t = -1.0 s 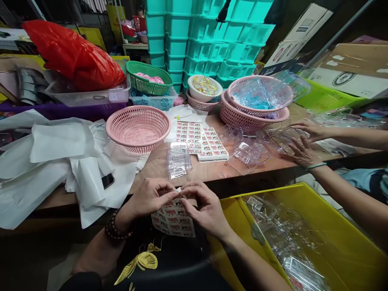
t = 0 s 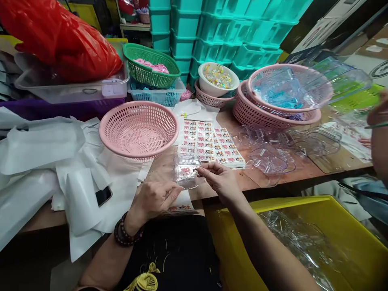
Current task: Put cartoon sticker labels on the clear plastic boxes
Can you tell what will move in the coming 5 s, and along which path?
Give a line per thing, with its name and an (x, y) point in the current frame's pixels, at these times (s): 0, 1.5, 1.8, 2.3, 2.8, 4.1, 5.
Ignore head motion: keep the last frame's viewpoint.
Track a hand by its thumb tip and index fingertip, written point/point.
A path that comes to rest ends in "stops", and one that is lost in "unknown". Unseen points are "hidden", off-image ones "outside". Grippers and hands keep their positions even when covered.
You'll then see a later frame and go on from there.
cartoon sticker sheet: (181, 204) (190, 237) (197, 251) (192, 243) (206, 257) (192, 204) (189, 205)
cartoon sticker label: hidden hidden hidden hidden hidden (222, 153) (206, 153)
left hand: (180, 187)/(178, 191) (185, 223)/(176, 219) (194, 242)/(192, 238) (193, 233)/(196, 232) (197, 243)/(194, 240) (188, 196)/(190, 192) (179, 187)/(185, 181)
right hand: (196, 166)/(199, 169) (204, 220)/(202, 195) (197, 234)/(201, 229) (199, 231)/(194, 228) (197, 244)/(198, 237) (208, 182)/(223, 161) (202, 180)/(209, 153)

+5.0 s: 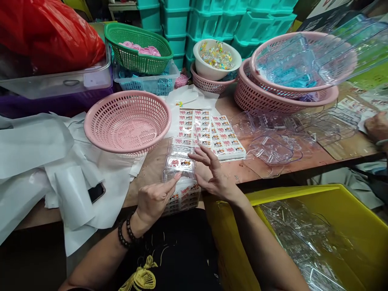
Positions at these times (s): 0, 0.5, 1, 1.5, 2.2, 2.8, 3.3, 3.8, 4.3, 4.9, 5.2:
cartoon sticker sheet: (182, 199) (186, 195) (177, 206) (177, 199) (178, 197) (172, 204) (170, 200) (177, 189) (179, 190) (176, 192) (177, 193)
cartoon sticker label: (198, 144) (201, 140) (182, 182) (175, 180) (176, 181) (180, 182) hidden hidden hidden hidden hidden
left hand: (171, 181)/(178, 174) (173, 186)/(181, 180) (171, 188)/(165, 174) (167, 188)/(167, 176) (169, 190)/(175, 180) (169, 192)/(172, 175) (174, 172)/(172, 154) (175, 169)/(176, 157) stops
right hand: (195, 173)/(200, 144) (198, 173)/(204, 141) (191, 179)/(198, 181) (181, 171)/(191, 176) (179, 173)/(191, 177) (201, 174)/(203, 169) (190, 160)/(192, 161) (193, 161)/(192, 164) (191, 159)/(190, 164) (176, 155)/(191, 154) (185, 156)/(194, 147)

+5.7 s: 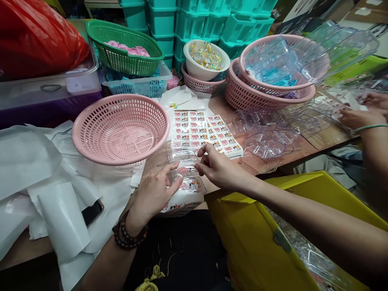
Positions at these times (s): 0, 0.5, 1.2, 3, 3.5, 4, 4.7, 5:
cartoon sticker sheet: (184, 202) (183, 203) (181, 208) (172, 229) (176, 241) (170, 246) (159, 254) (161, 247)
clear plastic box: (187, 177) (187, 176) (189, 178) (327, 198) (306, 227) hidden hidden hidden
clear plastic box: (181, 151) (181, 151) (181, 151) (181, 151) (181, 151) (188, 157) (173, 167) (183, 170)
left hand: (180, 178)/(178, 164) (180, 178)/(178, 164) (180, 180)/(178, 163) (172, 191)/(166, 174) (177, 201)/(169, 177) unknown
right hand: (196, 163)/(198, 158) (197, 167)/(191, 163) (203, 166)/(198, 162) (319, 195)/(317, 186) (302, 210)/(306, 208) (197, 152)/(190, 141) (171, 187)/(158, 182) (184, 258)/(169, 207)

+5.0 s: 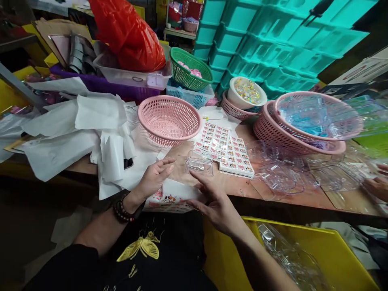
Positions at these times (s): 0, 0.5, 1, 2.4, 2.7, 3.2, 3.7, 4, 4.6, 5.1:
cartoon sticker sheet: (172, 198) (188, 213) (187, 212) (187, 215) (192, 199) (198, 191) (197, 190) (197, 190) (196, 192) (194, 204)
cartoon sticker label: hidden hidden hidden (197, 203) (224, 182) (200, 164) (199, 165) (198, 165) (204, 167) (204, 167)
left hand: (176, 165)/(176, 161) (187, 215)/(193, 190) (182, 208)/(181, 205) (192, 207)/(185, 209) (187, 191)/(186, 195) (187, 185)/(188, 188) (187, 185)/(188, 188) (187, 185)/(188, 188) (185, 186)/(187, 190) (193, 196)/(192, 198)
right hand: (190, 202)/(191, 170) (199, 206)/(196, 194) (195, 209)/(196, 208) (213, 208)/(204, 205) (230, 185)/(229, 185) (203, 159)/(207, 166) (202, 161)/(205, 166) (202, 164)/(206, 166) (216, 162)/(220, 162) (201, 201)/(201, 196)

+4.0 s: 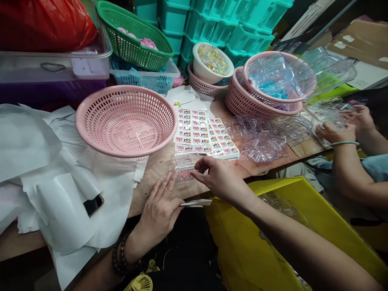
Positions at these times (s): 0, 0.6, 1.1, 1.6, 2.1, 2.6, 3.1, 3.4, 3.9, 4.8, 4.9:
cartoon sticker sheet: (194, 204) (194, 209) (197, 230) (209, 251) (211, 211) (201, 192) (200, 192) (200, 191) (198, 194) (182, 212) (186, 212)
clear plastic box: (187, 167) (187, 167) (187, 167) (187, 167) (187, 167) (190, 170) (191, 169) (191, 169) (190, 170) (270, 177) (332, 206)
cartoon sticker label: hidden hidden hidden (196, 211) (211, 158) (186, 156) (186, 156) (186, 156) (184, 159) hidden hidden
left hand: (181, 203)/(183, 204) (180, 207)/(183, 210) (194, 221)/(192, 220) (207, 219)/(202, 209) (194, 207)/(195, 206) (187, 189)/(188, 189) (187, 187)/(187, 189) (187, 186)/(187, 188) (188, 185)/(183, 191) (178, 197)/(168, 184) (182, 198)/(172, 193)
right hand: (191, 171)/(197, 173) (208, 170)/(211, 164) (204, 222)/(202, 215) (215, 214)/(208, 212) (216, 163)/(218, 168) (185, 152)/(196, 154) (186, 153)/(195, 153) (186, 153)/(195, 152) (189, 153)/(196, 152) (293, 185)/(289, 169) (342, 222)/(333, 209)

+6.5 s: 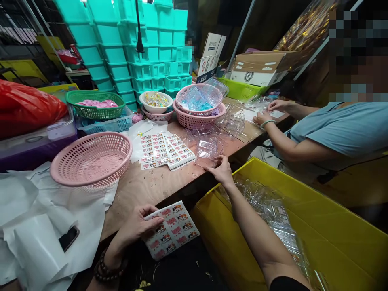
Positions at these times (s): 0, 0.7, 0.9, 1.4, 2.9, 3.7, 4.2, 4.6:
cartoon sticker sheet: (171, 230) (152, 229) (157, 227) (159, 247) (163, 201) (161, 203) (170, 207) (177, 225)
clear plastic box: (207, 154) (149, 182) (145, 179) (145, 179) (153, 195) (152, 195) (207, 174) (258, 215)
cartoon sticker label: hidden hidden (159, 206) (166, 197) (149, 195) (153, 196) hidden hidden
left hand: (165, 218)/(160, 219) (148, 213)/(146, 221) (152, 213)/(150, 220) (152, 226)/(153, 226) (153, 206)/(158, 201) (153, 206)/(158, 201) (155, 210)/(161, 207) (172, 215)/(170, 196)
right hand: (204, 166)/(214, 157) (154, 179)/(162, 179) (159, 211)/(162, 205) (167, 188)/(166, 188) (149, 189)/(157, 192) (152, 190)/(158, 183) (202, 172)/(205, 171) (250, 198)/(263, 202)

